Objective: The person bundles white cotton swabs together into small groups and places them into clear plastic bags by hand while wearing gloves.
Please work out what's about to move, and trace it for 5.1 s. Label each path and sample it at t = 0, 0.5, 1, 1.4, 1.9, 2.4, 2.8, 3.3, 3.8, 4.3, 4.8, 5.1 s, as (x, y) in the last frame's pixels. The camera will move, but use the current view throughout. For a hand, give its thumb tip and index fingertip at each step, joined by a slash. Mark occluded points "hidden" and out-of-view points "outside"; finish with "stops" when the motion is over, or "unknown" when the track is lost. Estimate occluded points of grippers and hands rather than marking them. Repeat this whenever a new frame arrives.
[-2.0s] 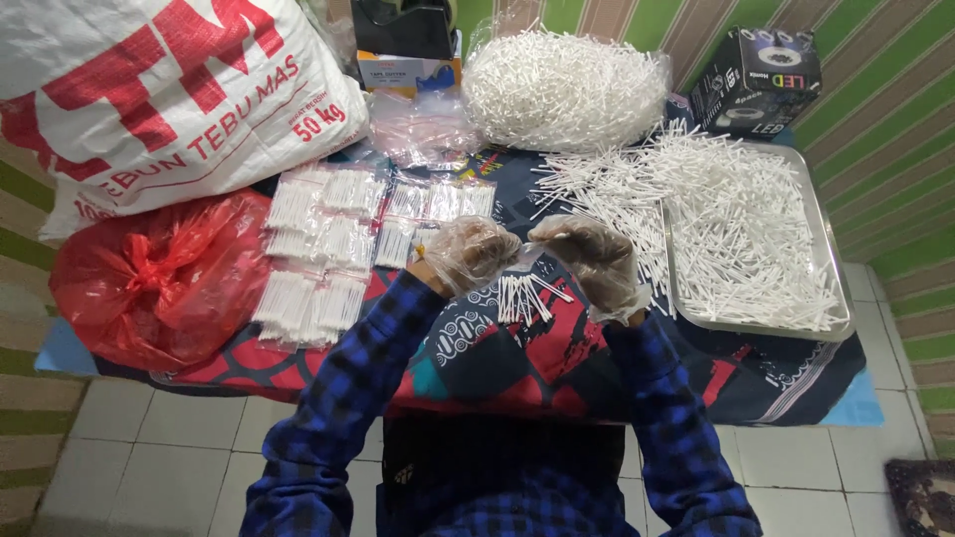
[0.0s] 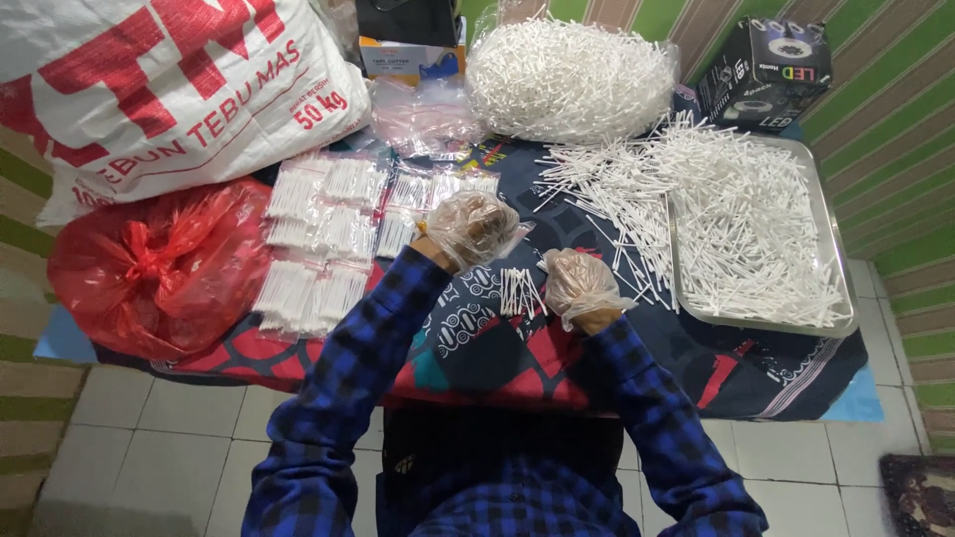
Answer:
left hand: (525, 225)/(494, 233) (523, 231)/(493, 240) (532, 248)/(511, 243) (522, 229)/(498, 238) (485, 221)/(477, 226) (469, 201)/(463, 205) (520, 242)/(493, 228) (515, 243)/(493, 246) (520, 245)/(508, 240) (514, 240)/(503, 228) (506, 236)/(488, 230) (507, 239)/(485, 237)
right hand: (553, 275)/(553, 272) (552, 239)/(552, 232) (526, 228)/(535, 221) (542, 239)/(539, 221) (525, 294)/(550, 276) (544, 272)/(549, 273) (550, 265)/(548, 259) (563, 222)/(572, 222) (533, 224)/(541, 219) (536, 241)/(537, 221) (535, 279)/(563, 286) (509, 285)/(534, 283)

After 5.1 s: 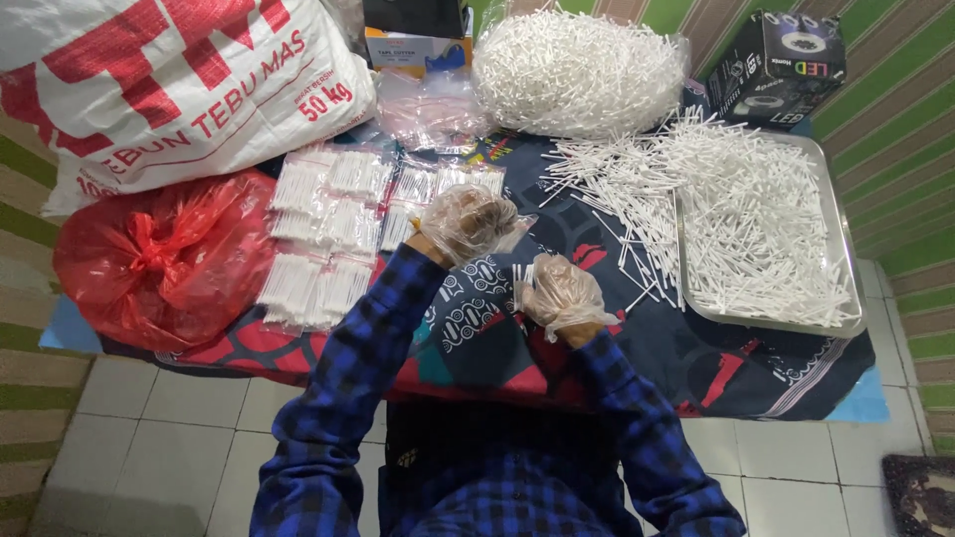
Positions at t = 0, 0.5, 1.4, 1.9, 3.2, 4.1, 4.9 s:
small clear zip bag: (518, 228) (515, 227) (537, 234) (538, 234) (532, 231) (511, 222) (515, 225)
small bunch of white cotton swabs: (521, 285) (521, 285) (521, 285) (521, 285) (521, 285) (529, 277) (542, 261)
left hand: (514, 232)/(492, 229) (508, 209)/(483, 215) (535, 228)/(511, 241) (533, 226)/(512, 242) (535, 216)/(518, 234) (508, 225)/(490, 223) (509, 221)/(496, 224)
right hand: (516, 279)/(542, 278) (541, 273)/(541, 269) (547, 212)/(565, 208) (547, 213)/(564, 207) (541, 231)/(545, 212) (522, 283)/(537, 287) (525, 283)/(531, 279)

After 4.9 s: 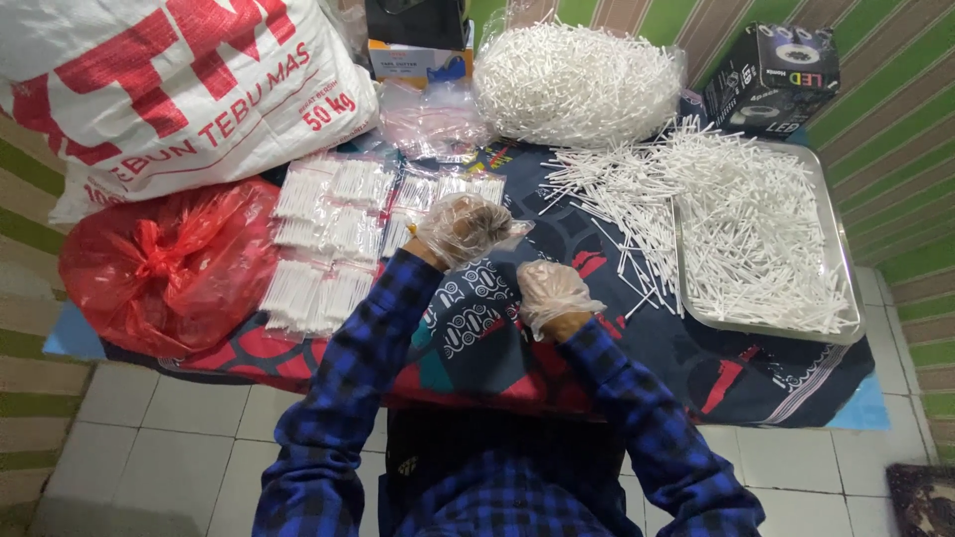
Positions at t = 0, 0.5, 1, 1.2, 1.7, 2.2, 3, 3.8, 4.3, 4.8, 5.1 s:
small clear zip bag: (516, 233) (513, 231) (526, 237) (531, 233) (529, 236) (533, 231) (533, 236) (540, 227) (540, 217) stops
small bunch of white cotton swabs: (542, 268) (552, 256) (538, 227) (540, 223) (536, 227) (538, 225) hidden hidden hidden hidden hidden
left hand: (511, 229)/(497, 232) (508, 235)/(499, 234) (521, 233)/(512, 237) (521, 239)/(506, 237) (516, 232)/(498, 227) (515, 215)/(501, 208) (518, 204)/(508, 194) (508, 209)/(510, 199) (534, 216)/(516, 223) (530, 215)/(525, 221) (527, 212)/(529, 214)
right hand: (526, 291)/(532, 287) (551, 257)/(544, 245) (540, 215)/(544, 217) (540, 211)/(544, 213) (544, 220)/(546, 210) (572, 203)/(570, 191) (540, 217)/(544, 188) (553, 212)/(555, 191) (542, 216)/(550, 198) (551, 206)/(554, 186) (539, 212)/(542, 195)

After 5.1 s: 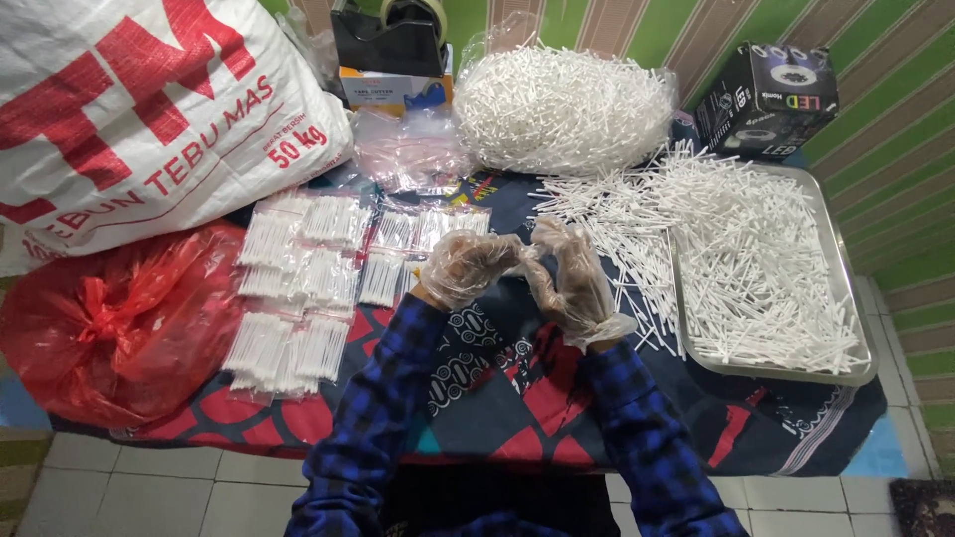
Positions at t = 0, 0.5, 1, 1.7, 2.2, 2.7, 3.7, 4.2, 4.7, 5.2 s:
left hand: (512, 254)/(514, 256) (513, 252)/(518, 229) (519, 256)/(515, 228) (523, 261)/(529, 235) (524, 260)/(517, 239) (531, 280)/(524, 267) (520, 274)/(516, 266) (525, 277)/(522, 267) (520, 277)/(522, 263) (514, 268)/(518, 258)
right hand: (524, 259)/(527, 241) (520, 259)/(513, 240) (517, 268)/(512, 252) (526, 247)/(530, 238) (517, 274)/(512, 263) (524, 254)/(528, 243) (511, 280)/(515, 260) (519, 263)/(525, 251) (518, 261)/(524, 247) (525, 276)/(520, 253)

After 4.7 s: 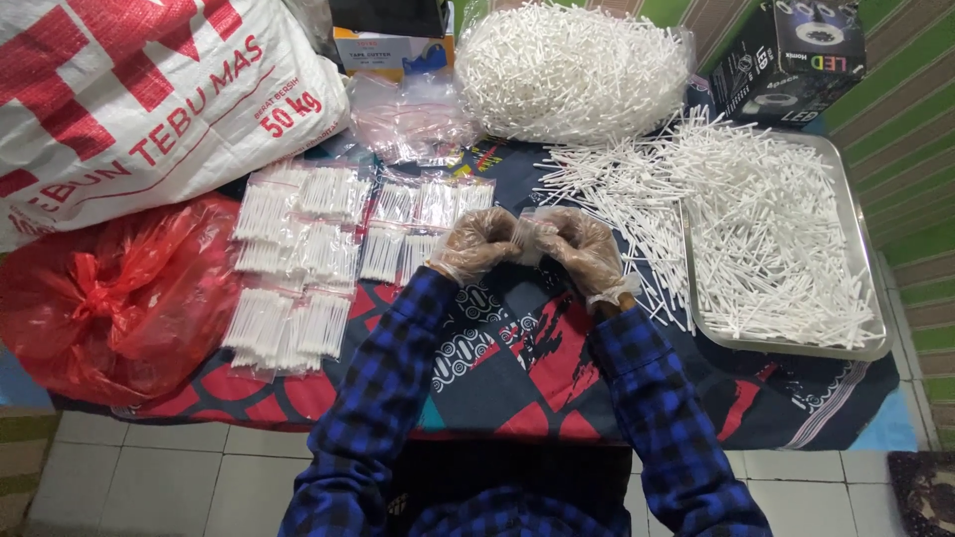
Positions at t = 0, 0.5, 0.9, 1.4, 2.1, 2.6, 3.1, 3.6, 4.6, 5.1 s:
small clear zip bag: (530, 239) (525, 238) (524, 235) (531, 242) (537, 246) (537, 233) (529, 235) (519, 248) (525, 237) (526, 260)
left hand: (525, 250)/(526, 235) (519, 241)/(523, 231) (524, 236)/(526, 224) (525, 234)/(526, 221) (529, 248)/(529, 248) (530, 241)/(528, 234) (534, 238)/(528, 228) (523, 227)/(526, 214) (534, 229)/(526, 220) (537, 234)/(533, 229)

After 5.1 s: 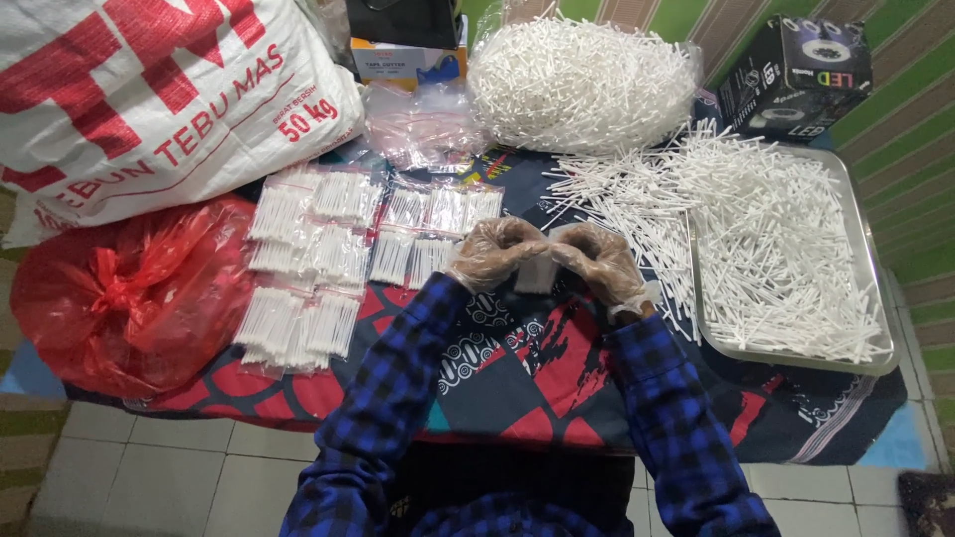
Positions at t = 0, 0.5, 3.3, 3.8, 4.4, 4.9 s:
small clear zip bag: (537, 268) (544, 287) (474, 262) stops
left hand: (549, 243)/(545, 239) (545, 252)/(545, 252) (586, 234)/(589, 235) (572, 253)/(588, 237) (578, 220)/(576, 211) (583, 223)/(579, 224)
right hand: (549, 248)/(551, 240) (550, 253)/(550, 250) (617, 218)/(638, 226) (701, 209)/(676, 221) (595, 231)/(594, 235) (572, 230)/(565, 232)

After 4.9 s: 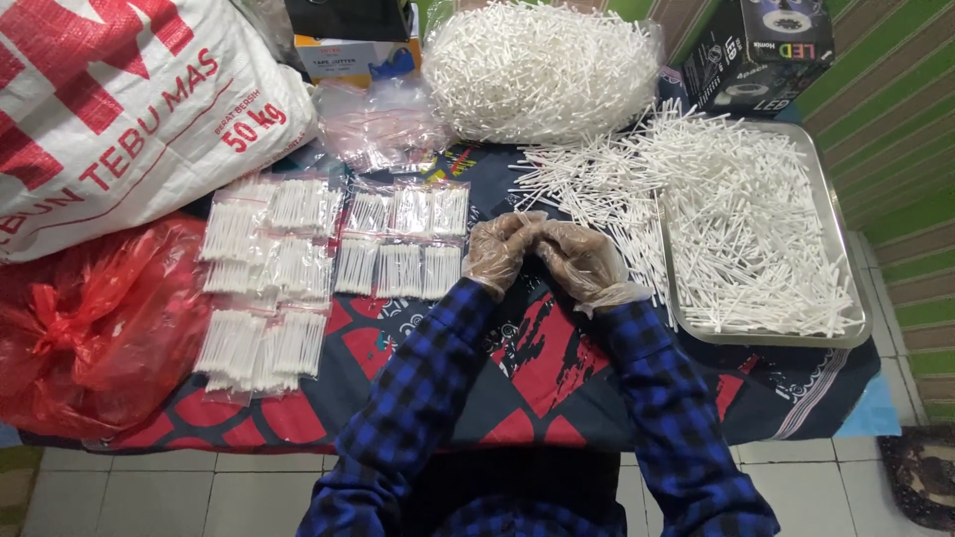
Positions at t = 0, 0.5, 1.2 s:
small bunch of white cotton swabs: (534, 230) (540, 241) (554, 261)
left hand: (549, 223)/(546, 224) (534, 217)/(533, 211) (561, 253)/(567, 248)
right hand: (536, 233)/(531, 235) (562, 246)/(555, 238) (552, 226)/(553, 219)

